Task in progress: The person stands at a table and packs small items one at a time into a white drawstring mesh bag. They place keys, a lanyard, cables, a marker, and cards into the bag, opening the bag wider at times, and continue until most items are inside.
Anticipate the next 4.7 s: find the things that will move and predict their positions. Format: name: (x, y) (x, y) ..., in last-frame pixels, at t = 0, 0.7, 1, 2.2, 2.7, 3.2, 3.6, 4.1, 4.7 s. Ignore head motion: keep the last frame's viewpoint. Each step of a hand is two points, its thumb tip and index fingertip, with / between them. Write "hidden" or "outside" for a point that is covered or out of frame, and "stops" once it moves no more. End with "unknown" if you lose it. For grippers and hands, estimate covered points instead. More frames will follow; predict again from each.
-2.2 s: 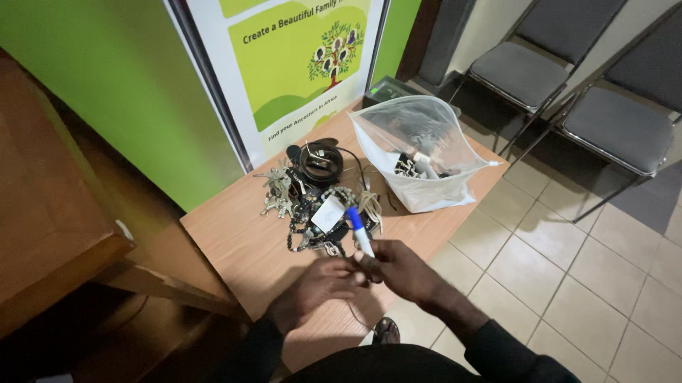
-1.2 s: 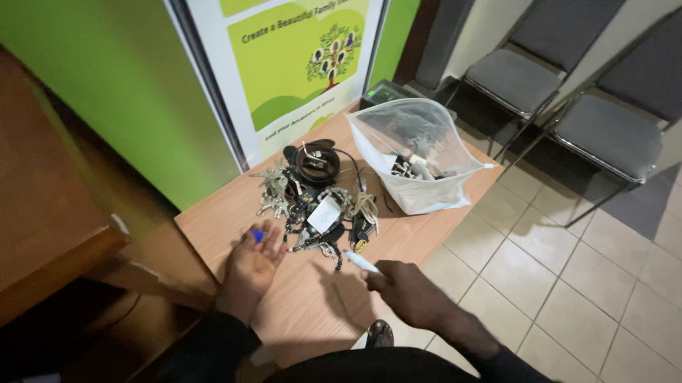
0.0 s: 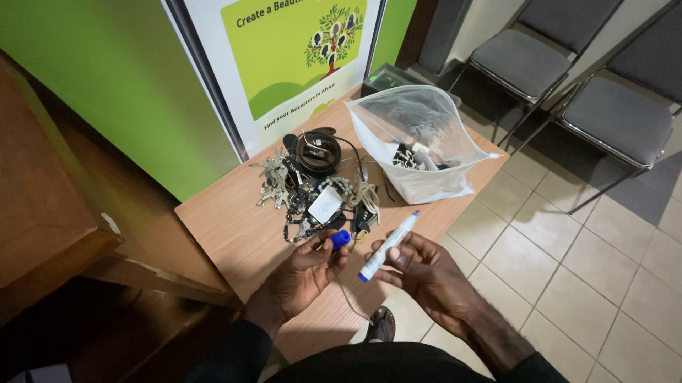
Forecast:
white marker pen: (388, 247) (430, 196) (427, 190) (430, 189) (416, 196) (375, 209) (344, 231) (344, 235) (352, 239)
blue marker cap: (340, 239) (359, 209) (360, 209) (357, 212) (345, 220) (324, 223) (292, 216) (305, 220) (327, 226)
left hand: (330, 246)/(338, 236) (358, 221)/(355, 209) (360, 219)/(356, 207) (356, 220)/(352, 209) (344, 225)/(341, 215) (322, 227)/(320, 216) (283, 216)/(284, 202) (295, 216)/(299, 212) (320, 224)/(322, 223)
right hand: (392, 252)/(381, 244) (431, 196)/(414, 197) (425, 194)/(413, 192) (420, 191)/(414, 194) (404, 200)/(399, 199) (373, 210)/(367, 212) (361, 224)/(368, 257) (361, 228)/(351, 257) (365, 231)/(351, 257)

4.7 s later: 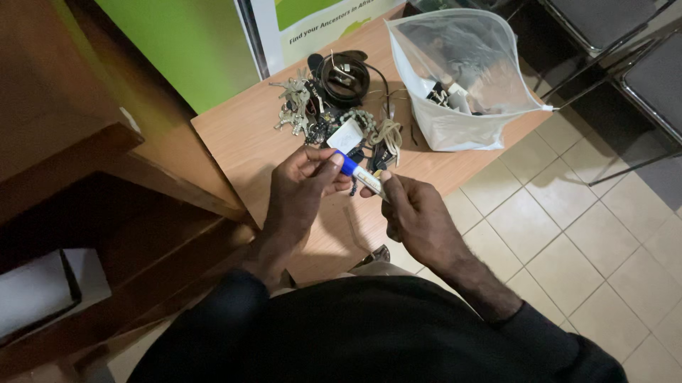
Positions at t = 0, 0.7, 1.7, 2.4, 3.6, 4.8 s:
white marker pen: (370, 182) (380, 185) (454, 76) hidden hidden hidden
blue marker cap: (345, 164) (357, 161) (433, 63) hidden hidden hidden
white mesh bag: (458, 83) (458, 83) (444, 82) (474, 89) (430, 91) (430, 91)
colourful business card with white back: (345, 136) (345, 136) hidden hidden (348, 140) (419, 178)
left hand: (338, 160)/(340, 160) (350, 158)/(352, 152) (401, 81)/(401, 97) (422, 67)/(421, 80) (339, 148)/(335, 145) (377, 191)/(375, 185)
right hand: (386, 175)/(366, 200) (394, 176)/(374, 203) (465, 65)/(467, 52) (429, 174)/(416, 167) (398, 212)/(387, 202) (429, 188)/(426, 192)

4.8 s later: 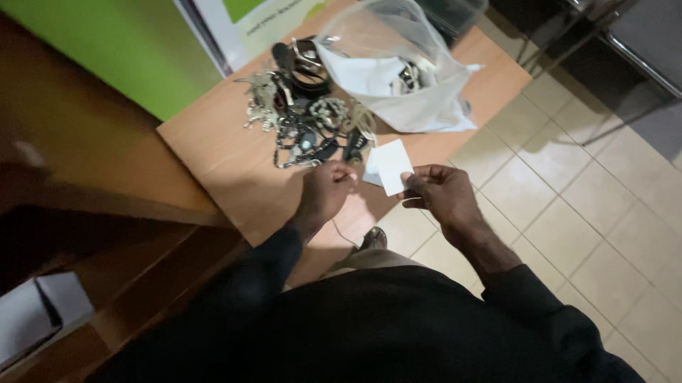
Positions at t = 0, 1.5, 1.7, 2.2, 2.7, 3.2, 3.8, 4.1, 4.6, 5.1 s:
colourful business card with white back: (393, 166) (370, 153) (353, 152) (351, 152) (360, 165) (397, 135) (377, 137) (370, 155) (381, 137) (352, 159)
small white printed paper slip: (372, 170) (319, 167) (300, 166) (262, 193) (281, 191) (330, 153) (326, 153) (326, 145) (298, 148) (309, 145)
left hand: (353, 181)/(352, 175) (323, 170)/(320, 169) (309, 167)/(308, 169) (288, 187)/(289, 188) (306, 174)/(311, 189) (328, 129)/(343, 148) (310, 120)/(340, 130) (333, 137)/(349, 134) (312, 137)/(334, 133) (342, 162)/(353, 151)
right hand: (404, 176)/(402, 180) (393, 160)/(390, 142) (377, 162)/(375, 143) (357, 177)/(357, 188) (369, 191)/(365, 202) (407, 155)/(407, 163) (389, 162)/(395, 156) (389, 164)/(390, 155) (384, 158)/(376, 174) (382, 161)/(374, 198)

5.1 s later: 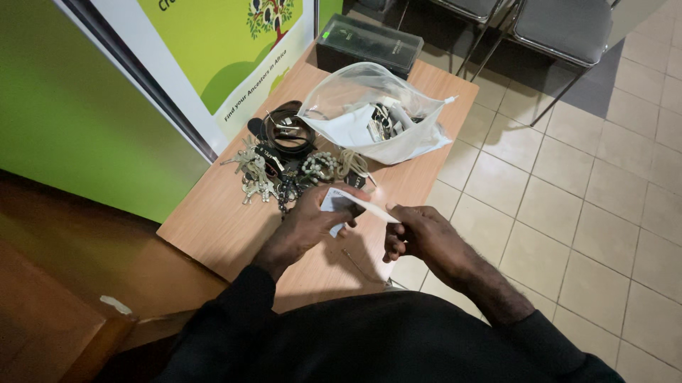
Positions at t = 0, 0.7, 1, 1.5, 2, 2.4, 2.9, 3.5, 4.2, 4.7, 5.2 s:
colourful business card with white back: (369, 206) (363, 185) (362, 185) (371, 182) (372, 189) (369, 192) (360, 198) (344, 211) (360, 215) (349, 208) (346, 210)
small white printed paper slip: (336, 209) (309, 191) (308, 192) (308, 210) (296, 253) stops
left hand: (361, 212)/(365, 199) (346, 198)/(344, 204) (345, 197)/(343, 203) (319, 197)/(330, 199) (290, 207)/(285, 212) (342, 230)/(344, 181) (343, 218)/(340, 179) (331, 205)/(331, 209) (348, 220)/(346, 195) (347, 215)/(332, 195) (339, 212)/(326, 189)
right hand: (396, 200)/(401, 235) (394, 190)/(388, 218) (393, 190)/(388, 219) (399, 191)/(393, 216) (401, 195)/(395, 222) (395, 200)/(394, 230) (389, 206)/(390, 237) (380, 212)/(384, 238) (379, 223)/(375, 191) (375, 219)/(374, 195) (381, 208)/(382, 189)

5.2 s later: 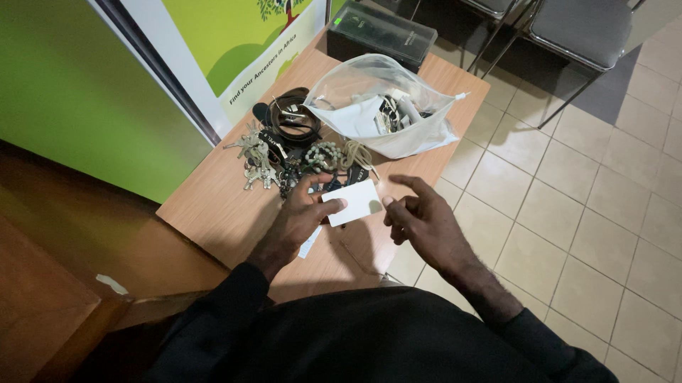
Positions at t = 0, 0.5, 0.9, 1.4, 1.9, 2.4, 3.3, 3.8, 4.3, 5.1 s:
white mesh bag: (382, 109) (382, 109) (382, 109) (382, 109) (382, 109) (382, 109) (390, 105) (414, 95) (453, 54) (435, 88)
colourful business card with white back: (352, 202) (344, 202) (336, 199) (342, 213) (343, 218) (355, 170) hidden hidden hidden hidden
left hand: (344, 204)/(332, 180) (341, 199)/(330, 178) (341, 198)/(329, 176) (349, 217)/(332, 185) (352, 223)/(335, 185) (313, 152)/(328, 169) (321, 97)/(304, 92) (351, 43)/(348, 38) outside (337, 19)/(344, 39)
right hand: (387, 202)/(389, 183) (388, 198)/(396, 179) (389, 200)/(402, 173) (383, 206)/(390, 213) (383, 210)/(390, 223) (386, 184)/(385, 182) (441, 117)/(468, 76) (493, 110)/(498, 108) (589, 30)/(582, 36) (581, 109)/(546, 111)

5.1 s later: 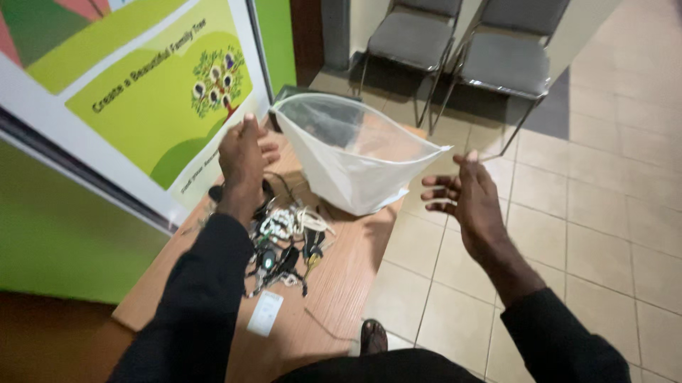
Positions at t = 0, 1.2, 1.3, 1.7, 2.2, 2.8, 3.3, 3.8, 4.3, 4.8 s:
short thin pale wire: (328, 333) (311, 324) (310, 321) (292, 286) (310, 263) (304, 236) (299, 212) (299, 207) (305, 225) (367, 154)
left hand: (250, 116)/(264, 128) (267, 299)/(270, 295) (272, 297)/(272, 292) (283, 271)/(292, 259) (288, 263)/(299, 246) (254, 249)/(262, 231) (246, 233)/(255, 224) (246, 229)/(258, 215) (243, 221)/(259, 219) (238, 213)/(262, 220)
right hand: (469, 155)/(450, 158) (325, 322)/(332, 323) (321, 323)/(330, 325) (324, 280)/(318, 279) (357, 260)/(337, 249) (363, 239)/(361, 224) (366, 222)/(361, 209) (371, 210)/(364, 200) (369, 211)/(362, 203) (413, 165)/(411, 164)

